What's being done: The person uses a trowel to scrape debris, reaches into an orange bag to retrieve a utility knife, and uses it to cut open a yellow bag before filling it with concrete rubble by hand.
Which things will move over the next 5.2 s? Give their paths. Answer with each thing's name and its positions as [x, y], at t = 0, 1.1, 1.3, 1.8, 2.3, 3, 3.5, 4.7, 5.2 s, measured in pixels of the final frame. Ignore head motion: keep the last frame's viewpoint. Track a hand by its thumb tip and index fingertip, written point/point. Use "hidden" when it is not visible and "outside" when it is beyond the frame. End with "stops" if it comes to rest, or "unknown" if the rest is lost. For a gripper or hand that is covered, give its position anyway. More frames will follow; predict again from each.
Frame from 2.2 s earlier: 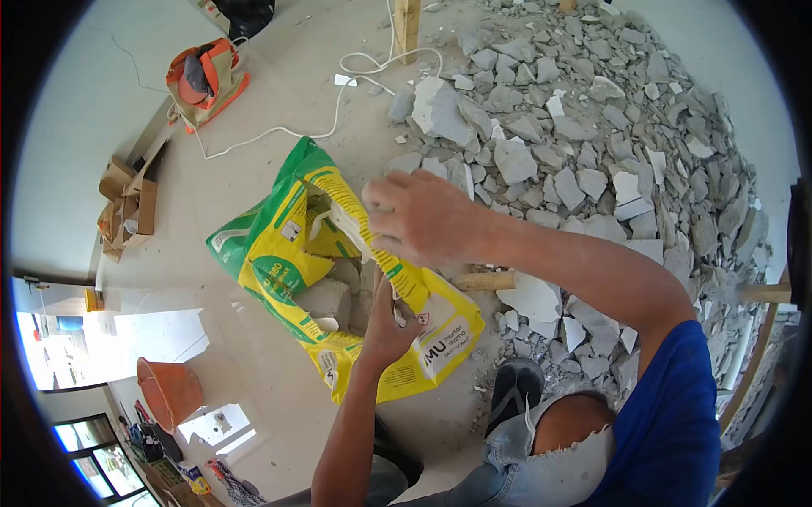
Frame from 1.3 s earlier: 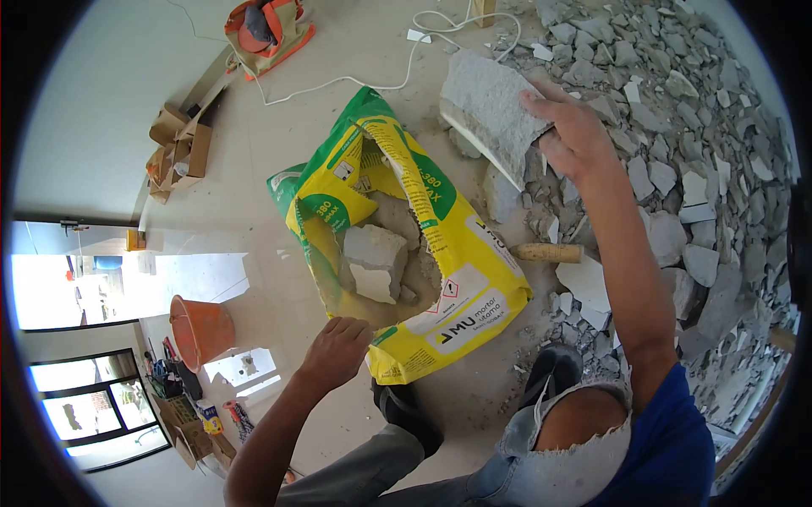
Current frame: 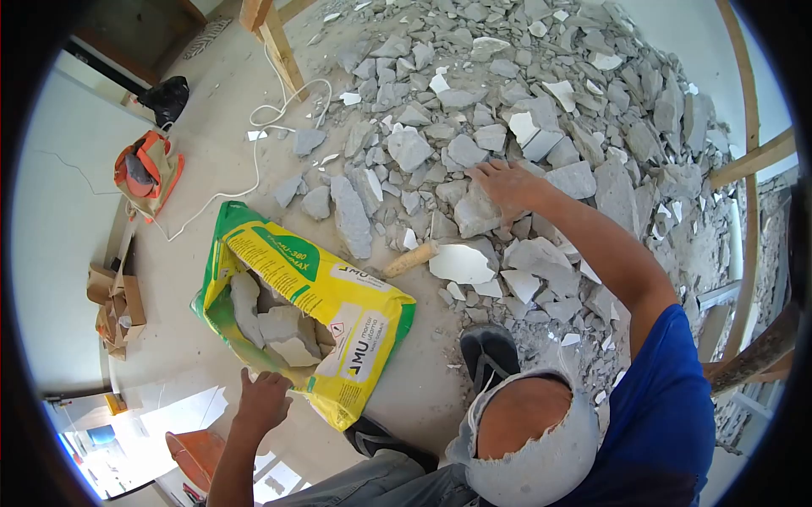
long grey concrete chunk: [520, 198] [285, 332] [292, 313] stops
striped white tile chunk: [535, 137] [535, 137] [535, 137] [529, 118] [342, 196] [293, 388] stops
flat white-faced rubble piece: [461, 264] [461, 264] [461, 264] [461, 264] [461, 264] [458, 248] [455, 234] [266, 358] [265, 357]
angular grey concrete chunk: [540, 261] [540, 261] [540, 261] [540, 261] [540, 261] [540, 261] hidden [526, 257] [526, 249]
left hand: [289, 404]/[286, 388] [289, 423]/[278, 396] [288, 417]/[278, 393] [290, 408]/[282, 388] [285, 402]/[283, 393] [274, 412]/[267, 410] [266, 403]/[254, 396] [278, 370]/[260, 365] [258, 368]/[243, 354]
right hand: [511, 229]/[470, 174] [280, 308]/[239, 320] [381, 141]/[383, 103] [528, 128]/[527, 100] [348, 195]/[342, 154] [413, 249]/[418, 213] [483, 256]/[469, 208] [523, 281]/[537, 237] [514, 263]/[531, 230]

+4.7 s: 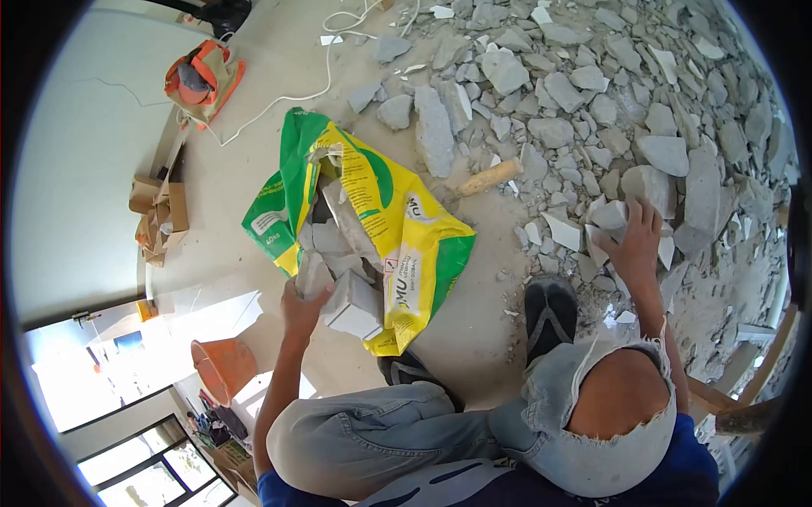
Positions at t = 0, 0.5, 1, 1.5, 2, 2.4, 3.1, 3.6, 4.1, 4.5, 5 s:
yellow and green mortar bag: [362, 231] [362, 231] [353, 227] [345, 236] [344, 225] [349, 221] [353, 224] [358, 224] [365, 217] [356, 217] [347, 215]
striped white tile chunk: [353, 307] [353, 307] [353, 307] [353, 307] [353, 307] [353, 307] [353, 307] [353, 307] [339, 295] [334, 290] [313, 273]
flat white-faced rubble piece: [313, 273] [314, 273] [329, 275] [329, 275] [322, 264] [321, 269] [309, 188] [333, 156] stops
angular grey concrete chunk: [612, 218] [620, 209] [321, 200] [286, 239] [308, 245] stops
large grey concrete slab: [702, 193] [702, 193] [702, 193] [702, 193] [702, 193] [702, 193] [702, 193] [702, 193] [708, 176] [707, 210] [688, 135]
left hand: [325, 286]/[305, 279] [305, 284]/[290, 266] [310, 282]/[295, 270] [257, 270]/[260, 274] [271, 258]/[266, 257] [304, 287]/[304, 287] [333, 327]/[339, 322] [341, 334]/[330, 332] [390, 318]/[356, 288] [361, 321]/[357, 317] [342, 296]/[341, 295]
right hand: [604, 243]/[630, 201] [606, 221]/[630, 191] [275, 247]/[278, 182] [282, 272]/[249, 240] [338, 281]/[342, 250] [337, 271]/[337, 261] [290, 185]/[315, 164] [389, 207]/[391, 176] [678, 199]/[719, 180] [733, 184]/[727, 178] [735, 156]/[717, 132]

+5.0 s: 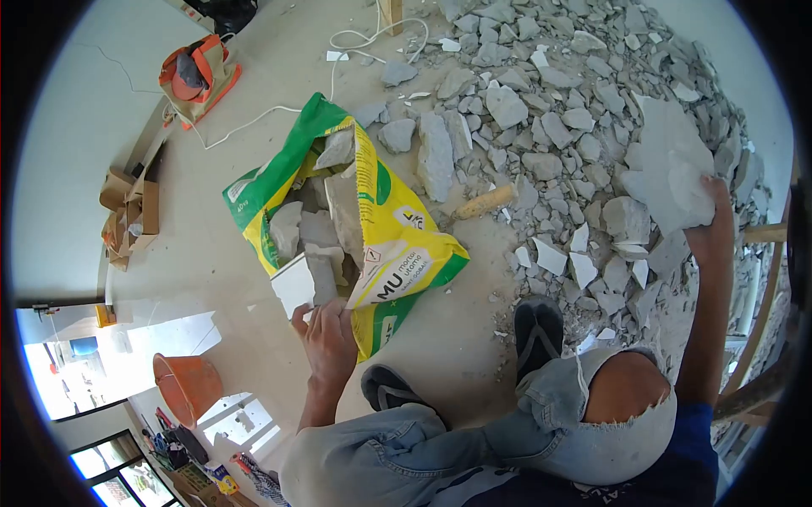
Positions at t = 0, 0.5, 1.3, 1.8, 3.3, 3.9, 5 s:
yellow and green mortar bag: [349, 228] [328, 237] [364, 239] [360, 244] [360, 244] [360, 244] [356, 239]
large grey concrete slab: [670, 165] [321, 218] [289, 194] stops
narrow grey concrete slab: hidden hidden [676, 243] [688, 238] [320, 264] [341, 259] [341, 259]
rounded grey concrete chunk: [625, 219] [625, 219] [625, 219] [625, 219] [624, 220] [630, 215] [309, 267]
left hand: [343, 310]/[342, 309] [339, 326]/[337, 322] [354, 300]/[350, 295] [376, 324]/[363, 301] [317, 257]/[291, 239] [364, 305]/[341, 279] [307, 344]/[307, 336]
right hand: [708, 179]/[692, 162] [279, 227]/[297, 210] [671, 226]/[696, 246] [689, 232]/[693, 224] [631, 233]/[657, 217] [632, 237]/[647, 210] [291, 292]/[317, 255]

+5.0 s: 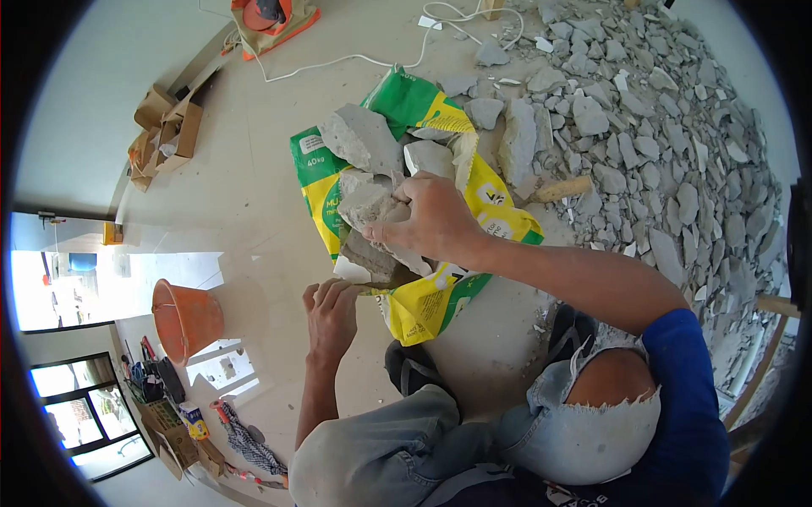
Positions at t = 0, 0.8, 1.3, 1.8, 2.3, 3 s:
yellow and green mortar bag: [419, 203] [419, 208] [428, 210] [434, 212] stops
rounded grey concrete chunk: [381, 215] [376, 232] [381, 239] [394, 258] hidden hidden
left hand: [353, 298]/[357, 289] [330, 280]/[337, 279] [400, 255]/[393, 207] [424, 258]/[402, 230] [449, 287]/[441, 259] [444, 307]/[440, 275]
right hand: [372, 234]/[405, 202] [394, 270]/[418, 240] [459, 265]/[468, 246] [481, 262]/[488, 256] [747, 259]/[745, 281] [740, 277]/[739, 288]

